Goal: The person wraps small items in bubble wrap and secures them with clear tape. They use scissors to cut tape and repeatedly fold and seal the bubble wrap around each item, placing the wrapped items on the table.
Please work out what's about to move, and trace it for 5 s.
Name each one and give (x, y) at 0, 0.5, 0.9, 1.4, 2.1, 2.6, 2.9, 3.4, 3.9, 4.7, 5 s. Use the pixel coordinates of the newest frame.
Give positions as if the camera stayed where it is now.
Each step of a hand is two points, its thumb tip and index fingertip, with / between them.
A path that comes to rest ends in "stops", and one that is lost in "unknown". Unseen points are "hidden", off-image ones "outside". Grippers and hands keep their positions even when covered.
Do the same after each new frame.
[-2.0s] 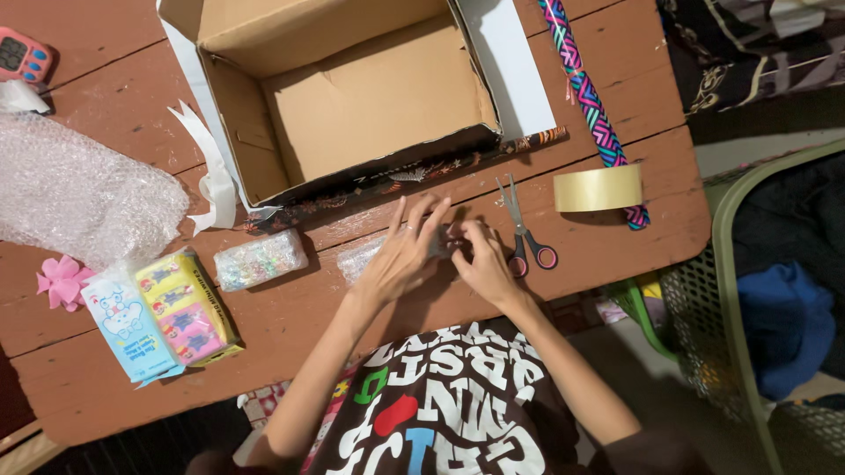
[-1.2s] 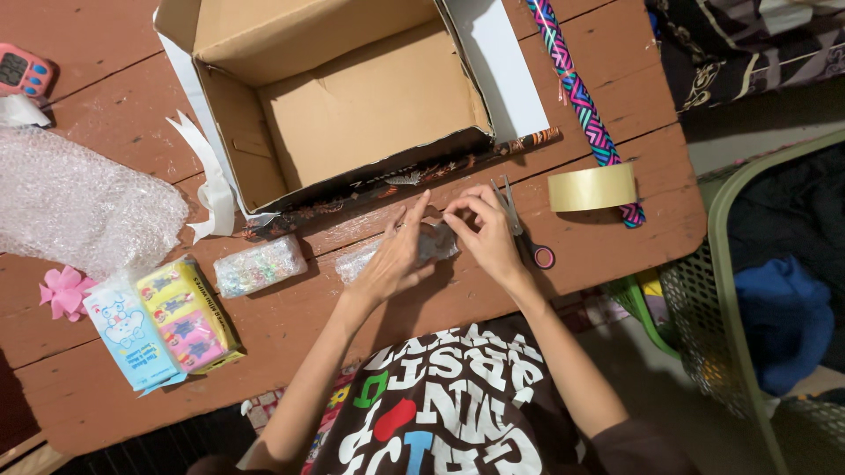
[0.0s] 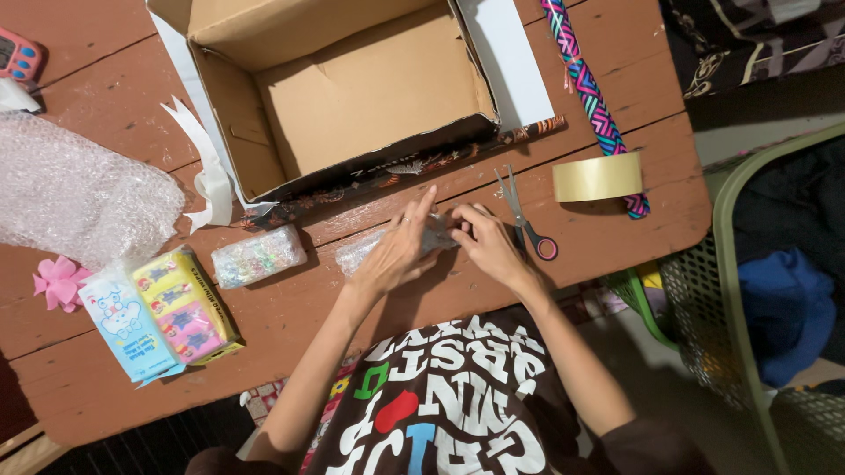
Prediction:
left hand: (435, 258)/(428, 188) (435, 258)/(424, 188) (437, 256)/(425, 189) (438, 257)/(426, 191) (450, 276)/(449, 250) (452, 285)/(453, 248) (438, 269)/(404, 204) (430, 270)/(424, 213) (442, 256)/(421, 207) (443, 245)/(419, 207) (442, 242)/(417, 206)
right hand: (453, 234)/(455, 222) (451, 236)/(448, 225) (444, 236)/(443, 225) (445, 236)/(443, 228) (467, 251)/(457, 236) (467, 251)/(466, 246) (473, 255)/(473, 233) (452, 254)/(463, 215) (448, 236)/(448, 207) (453, 229)/(454, 213) (456, 233)/(459, 228)

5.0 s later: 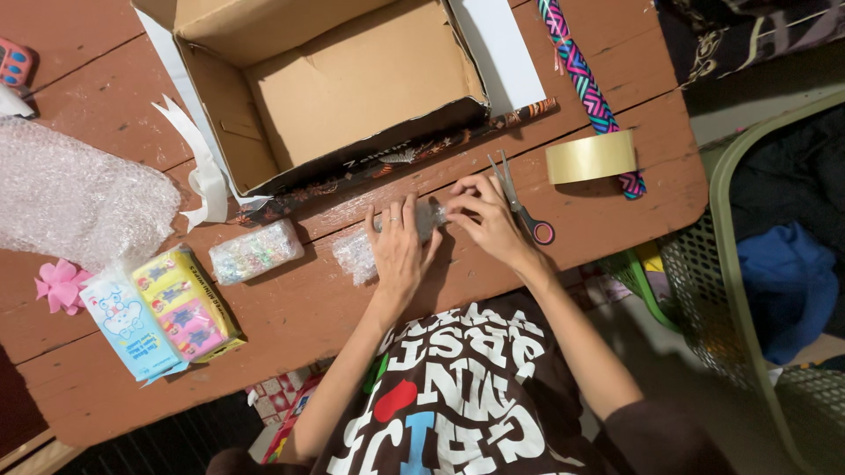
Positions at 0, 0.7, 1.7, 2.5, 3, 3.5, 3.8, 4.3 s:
scissors with black and pink handles: (520, 210) (520, 210) (520, 210) (520, 210) (520, 210) (511, 190) (520, 205) (588, 217)
left hand: (436, 228)/(409, 192) (434, 228)/(407, 192) (435, 228)/(406, 193) (433, 227)/(407, 192) (437, 233)/(410, 184) (394, 238)/(384, 190) (431, 225)/(415, 180) (516, 229)/(515, 204)
right hand: (449, 217)/(452, 211) (446, 212)/(451, 207) (437, 216)/(440, 210) (433, 211)/(434, 190) (444, 212)/(436, 202) (498, 222)/(502, 200) (522, 234)/(540, 208) (569, 242)/(590, 217)

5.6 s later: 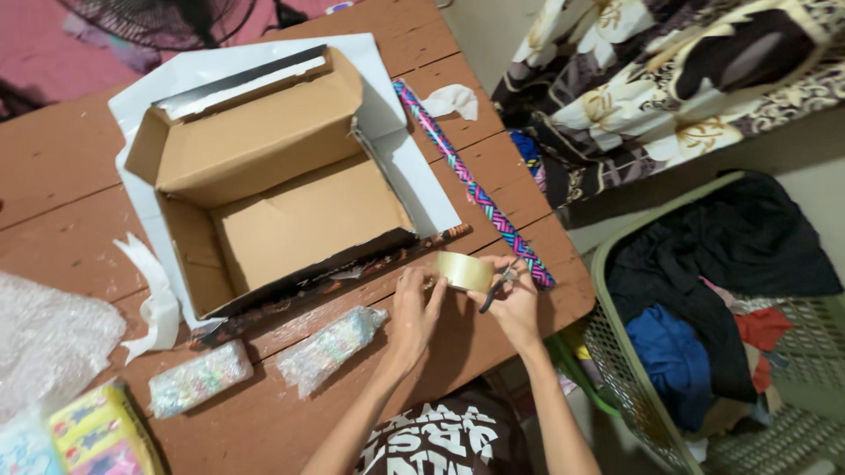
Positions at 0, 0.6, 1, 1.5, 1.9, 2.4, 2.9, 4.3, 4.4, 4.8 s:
scissors with black and pink handles: (498, 286) (482, 296) (478, 296) (481, 300) (456, 361) (439, 370) (435, 349) (433, 308) (434, 312) (436, 351)
roll of clear tape: (465, 272) (451, 283) (447, 283) (448, 283) (450, 282) (451, 288) (452, 291) (442, 329) stops
left hand: (443, 280)/(435, 278) (421, 284)/(419, 279) (422, 280)/(417, 282) (422, 279)/(417, 282) (417, 280)/(417, 278) (421, 290)/(421, 286) (422, 295)/(424, 292) (416, 301)/(417, 299) (407, 302)/(410, 296) (381, 328)/(385, 316)
right hand: (473, 295)/(497, 267) (461, 306)/(482, 276) (458, 304)/(477, 276) (463, 304)/(481, 268) (441, 388)/(443, 374) (432, 384)/(429, 389) (421, 366)/(426, 365) (420, 324)/(422, 327) (425, 332)/(426, 335) (426, 387)/(433, 367)

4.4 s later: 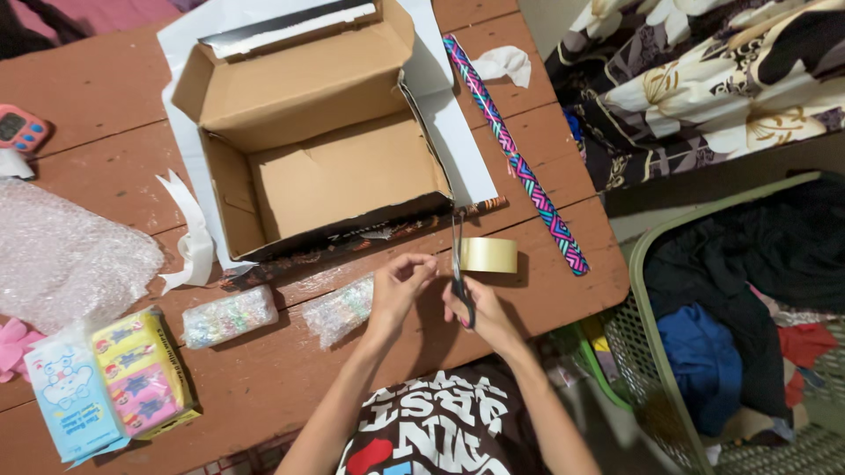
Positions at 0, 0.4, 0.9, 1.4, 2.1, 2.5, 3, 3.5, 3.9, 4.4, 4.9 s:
bubble-wrapped small pack: (342, 310) (342, 310) (342, 310) (342, 310) (342, 310) (342, 310) (342, 310) (342, 310) (357, 301) (362, 298) (366, 303)
scissors with black and pink handles: (458, 277) (456, 316) (458, 346) (444, 393) (430, 395) (428, 391) (429, 392) (466, 287) (458, 280) stops
left hand: (431, 264)/(434, 259) (407, 283)/(411, 272) (395, 334)/(402, 312) (365, 359)/(377, 339) (375, 381)/(391, 366) (378, 382)/(394, 363) (377, 383)/(400, 349) (353, 333)/(306, 268) (373, 324)/(335, 276) (362, 324)/(335, 277) (356, 333)/(345, 272)
right hand: (447, 296)/(446, 299) (444, 348)/(451, 330) (450, 383)/(454, 357) (456, 442)/(460, 397) (444, 443)/(447, 403) (440, 440)/(444, 403) (435, 435)/(443, 401) (449, 308)/(476, 289) (461, 302)/(478, 276) (398, 284)/(399, 273) (407, 296)/(411, 279)

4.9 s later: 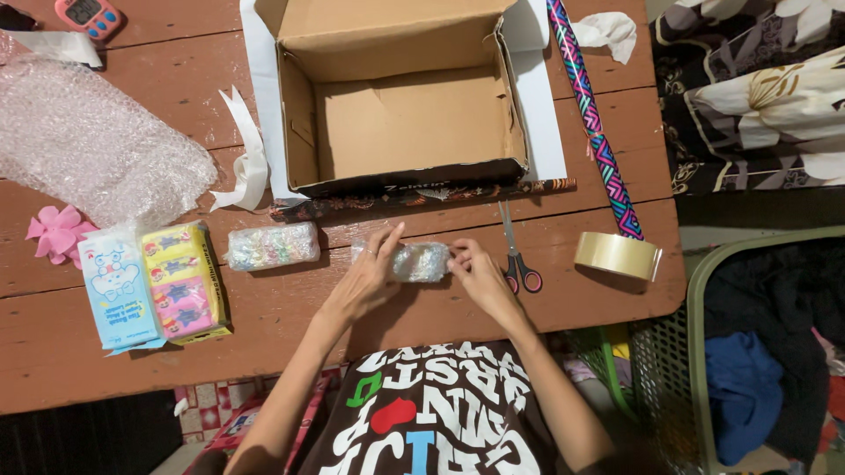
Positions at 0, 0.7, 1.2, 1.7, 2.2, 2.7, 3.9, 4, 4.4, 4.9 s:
bubble-wrapped small pack: (411, 261) (434, 269) (418, 271) (406, 272) (403, 275) (396, 274) (407, 282) stops
left hand: (396, 289)/(400, 226) (419, 290)/(400, 218) (407, 297)/(377, 218) (426, 294)/(365, 219) (429, 281)/(381, 214) (423, 277)/(379, 212) (436, 276)/(404, 219) (436, 276)/(405, 219) (437, 277)/(406, 219) (432, 284)/(401, 221)
right hand: (451, 263)/(457, 247) (471, 274)/(477, 261) (450, 283)/(446, 255) (425, 276)/(428, 243) (434, 253)/(429, 237) (411, 239)/(413, 232) (443, 277)/(443, 275) (442, 278)/(441, 273) (438, 279)/(438, 272) (435, 279)/(433, 271)

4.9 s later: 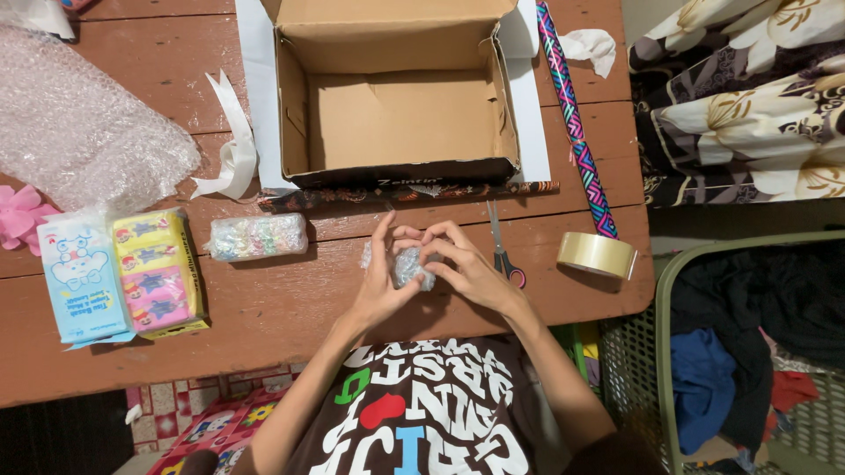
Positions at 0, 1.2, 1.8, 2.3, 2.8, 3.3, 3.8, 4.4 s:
bubble-wrapped small pack: (408, 267) (411, 265) (425, 258) (427, 257) (436, 262) (434, 264) (429, 255) (428, 255)
left hand: (422, 277)/(394, 213) (427, 278)/(390, 210) (413, 284)/(397, 227) (401, 294)/(398, 222) (445, 290)/(404, 198) (432, 279)/(387, 213) (434, 274)/(392, 199) (436, 267)/(390, 201)
right hand: (427, 270)/(425, 263) (417, 262)/(414, 244) (471, 245)/(477, 223) (436, 283)/(459, 234) (433, 291)/(459, 238) (436, 289)/(443, 267) (433, 264)/(440, 252) (440, 258)/(445, 245)

